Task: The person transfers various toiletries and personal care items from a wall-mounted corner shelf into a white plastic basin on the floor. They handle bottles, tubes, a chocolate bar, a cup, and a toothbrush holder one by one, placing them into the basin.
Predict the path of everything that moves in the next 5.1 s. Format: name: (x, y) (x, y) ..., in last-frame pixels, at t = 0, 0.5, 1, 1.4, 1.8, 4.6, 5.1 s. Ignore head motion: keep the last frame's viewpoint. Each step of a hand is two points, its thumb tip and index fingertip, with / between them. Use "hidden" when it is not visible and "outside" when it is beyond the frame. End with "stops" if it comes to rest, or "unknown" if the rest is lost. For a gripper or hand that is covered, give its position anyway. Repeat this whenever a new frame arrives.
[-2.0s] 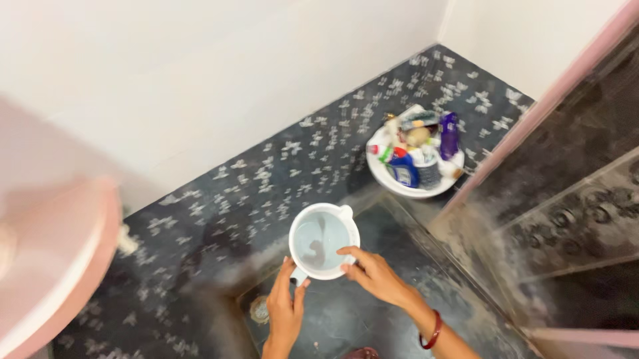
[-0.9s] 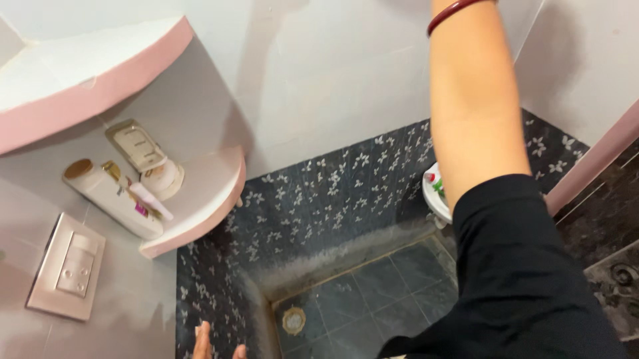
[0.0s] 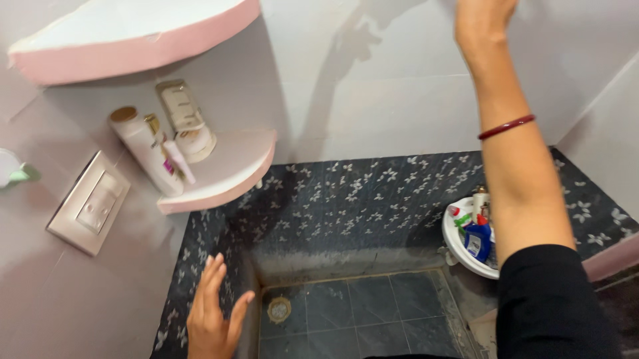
small white bottle with green label: (180, 163) (180, 163) (180, 163) (209, 150) (308, 171) (536, 217) hidden
left hand: (249, 292)/(221, 265) (159, 159)/(135, 126) (155, 85)/(143, 32) (168, 86)/(158, 33) (190, 95)/(164, 57) unknown
right hand: (456, 18)/outside (351, 83)/(383, 41) (236, 181)/(239, 152) (222, 169)/(225, 138) (308, 188)/(309, 172) (537, 227)/(537, 229) (545, 228)/(541, 226)

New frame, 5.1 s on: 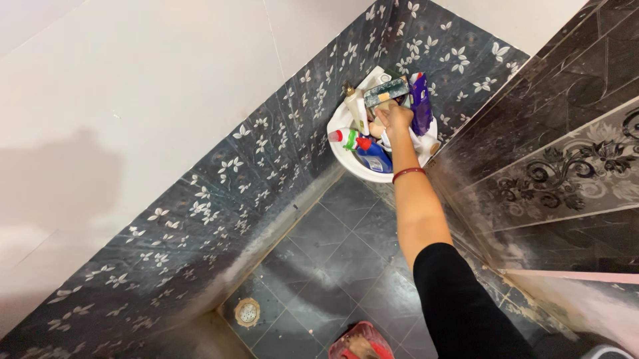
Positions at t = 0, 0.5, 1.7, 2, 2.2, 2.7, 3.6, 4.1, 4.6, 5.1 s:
large white shampoo bottle with tan cap: outside outside outside outside outside outside (213, 338) (341, 289) (414, 269) (393, 234)
slim bottle with gold cap: hidden hidden outside outside outside outside outside outside (286, 248) (237, 150)
right hand: (390, 101)/(386, 101) (369, 203)/(367, 200) outside outside outside outside outside/(213, 341) (321, 324)/(335, 290) (390, 286)/(404, 268) (376, 250)/(383, 237)

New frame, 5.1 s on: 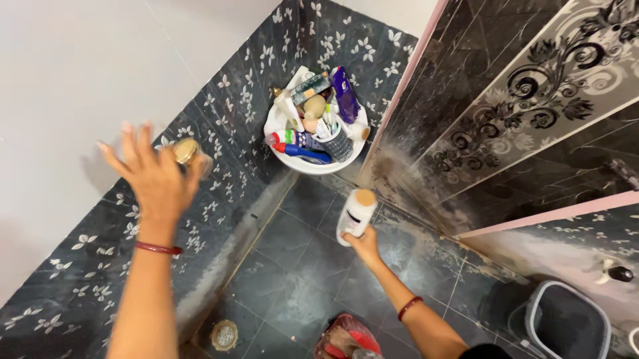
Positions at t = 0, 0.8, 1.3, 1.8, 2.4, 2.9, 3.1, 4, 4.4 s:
large white shampoo bottle with tan cap: (355, 216) (328, 144) (325, 84) (296, 89) (288, 95) (285, 100) (286, 100) (278, 102) (284, 100)
slim bottle with gold cap: (192, 157) (115, 103) (124, 100) (128, 100) stops
left hand: (201, 156)/(170, 157) (109, 96)/(65, 95) (123, 93)/(73, 82) (126, 94)/(78, 85) (131, 95)/(81, 91) (134, 93)/(84, 94) stops
right hand: (344, 235)/(348, 222) (315, 161)/(321, 151) (315, 94)/(324, 81) (289, 100)/(297, 89) (282, 104)/(297, 79) (280, 109)/(292, 84) (282, 109)/(287, 85) (274, 110)/(276, 84) (289, 109)/(277, 86)

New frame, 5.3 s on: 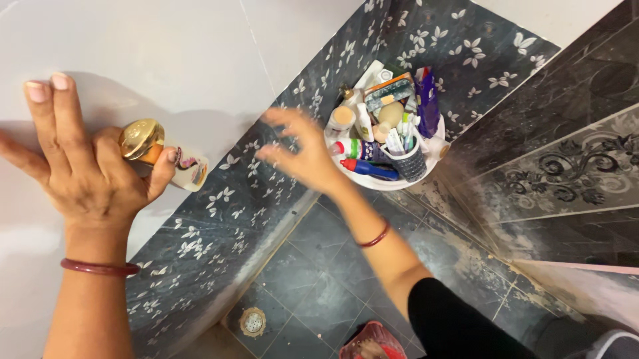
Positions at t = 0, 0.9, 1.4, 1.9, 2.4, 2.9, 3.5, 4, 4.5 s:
slim bottle with gold cap: (166, 156) (394, 122) (375, 134) (359, 152) stops
left hand: (167, 147)/(107, 138) (181, 159)/(109, 123) (179, 156)/(108, 122) (179, 154)/(106, 119) (181, 157)/(107, 122) (173, 146)/(104, 92) (242, 349)/(219, 336) outside outside
right hand: (265, 154)/(270, 116) (377, 130)/(401, 116) (362, 142)/(384, 131) (396, 171)/(404, 174) (394, 184)/(362, 178) (399, 195)/(364, 194) (397, 223)/(364, 226) (174, 349)/(174, 334) outside

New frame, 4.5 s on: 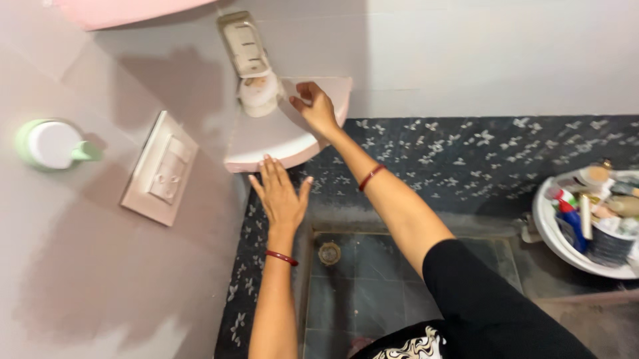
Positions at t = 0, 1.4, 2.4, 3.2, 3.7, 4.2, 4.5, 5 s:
rectangular soap case with loop: (244, 44) (276, 142) (269, 145) (352, 180) (434, 202) (479, 224) (500, 246) (484, 255)
round white soap case: (259, 93) (259, 93) (287, 96) (416, 165) (510, 218) (601, 320) outside outside
left hand: (310, 178)/(273, 159) (270, 144)/(265, 157) (268, 153)/(261, 164) (359, 190)/(354, 194) (445, 212)/(438, 216) (491, 233)/(478, 238) (507, 254)/(498, 258) (490, 260)/(481, 263)
right hand: (291, 98)/(300, 87) (284, 113)/(287, 120) (292, 85)/(296, 94) (443, 166)/(426, 168) (535, 232)/(512, 231) (633, 349)/(614, 331) outside outside

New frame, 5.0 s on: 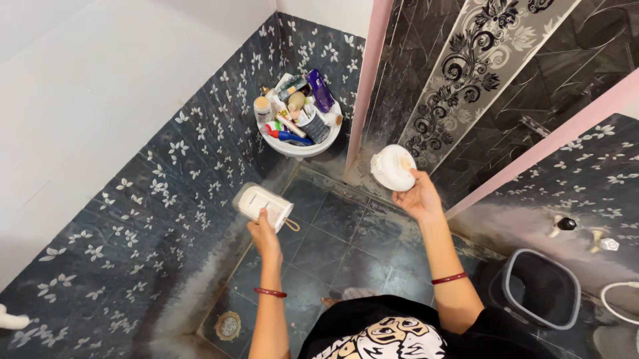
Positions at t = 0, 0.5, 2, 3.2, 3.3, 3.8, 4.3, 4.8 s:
rectangular soap case with loop: (263, 206) (244, 206) (307, 125) (305, 92) (307, 93) (309, 96) (306, 98) (301, 89)
round white soap case: (393, 168) (388, 144) (336, 111) (311, 85) (314, 91) stops
green scouring pad: hidden hidden hidden (308, 48) (308, 48) (313, 74) (304, 56) (333, 51)
left hand: (260, 209)/(264, 215) (242, 210)/(246, 212) (302, 127)/(305, 126) (300, 94)/(302, 92) (306, 96)/(304, 94) (312, 100)/(300, 94) (309, 101)/(298, 97) (299, 90)/(298, 90)
right hand: (413, 170)/(403, 168) (408, 146)/(397, 142) (347, 104)/(346, 101) (316, 78)/(315, 70) (318, 68)/(316, 65) (308, 69)/(306, 71) (306, 54)/(305, 52) (345, 50)/(345, 50)

